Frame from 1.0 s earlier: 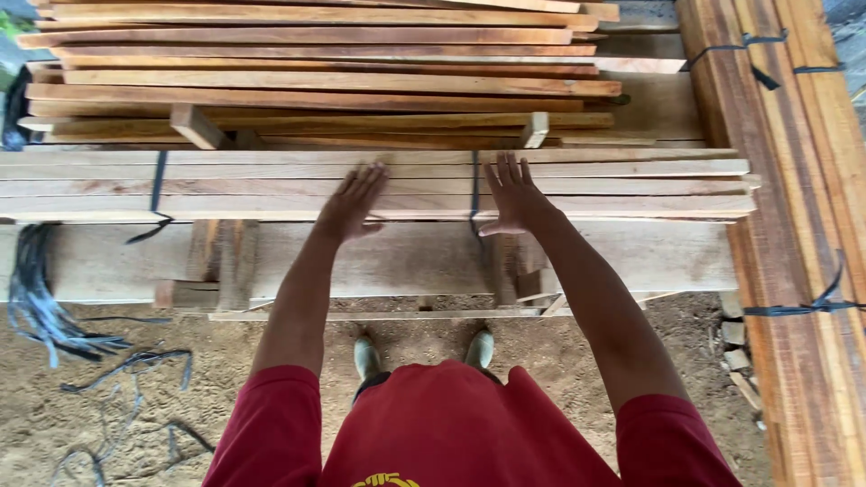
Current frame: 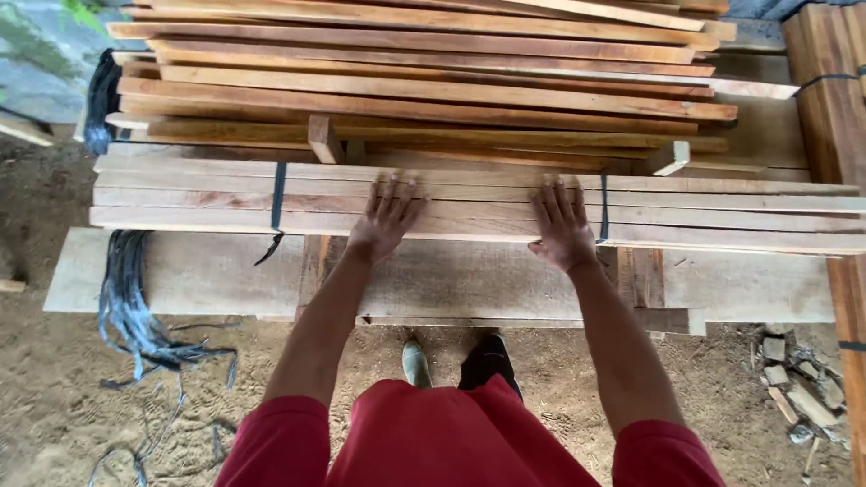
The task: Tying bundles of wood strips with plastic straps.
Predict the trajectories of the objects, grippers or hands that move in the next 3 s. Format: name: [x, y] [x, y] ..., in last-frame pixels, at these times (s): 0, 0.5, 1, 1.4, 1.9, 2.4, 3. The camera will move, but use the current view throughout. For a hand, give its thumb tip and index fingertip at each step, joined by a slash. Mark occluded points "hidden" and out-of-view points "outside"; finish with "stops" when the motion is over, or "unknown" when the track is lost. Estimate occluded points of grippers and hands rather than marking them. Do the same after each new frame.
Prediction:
strapped bundle of pale wood strips: [474, 204] [475, 203] [475, 212] [477, 222] [487, 193] stops
left hand: [404, 211]/[429, 194] [394, 214]/[436, 194] [388, 240]/[428, 200] [384, 253]/[422, 201] [430, 218]/[431, 168] [446, 215]/[450, 170] [476, 218]/[490, 173]
right hand: [534, 241]/[530, 192] [537, 244]/[530, 194] [538, 252]/[527, 198] [554, 262]/[531, 204] [532, 225]/[549, 177] [536, 221]/[551, 180] [506, 222]/[509, 171]

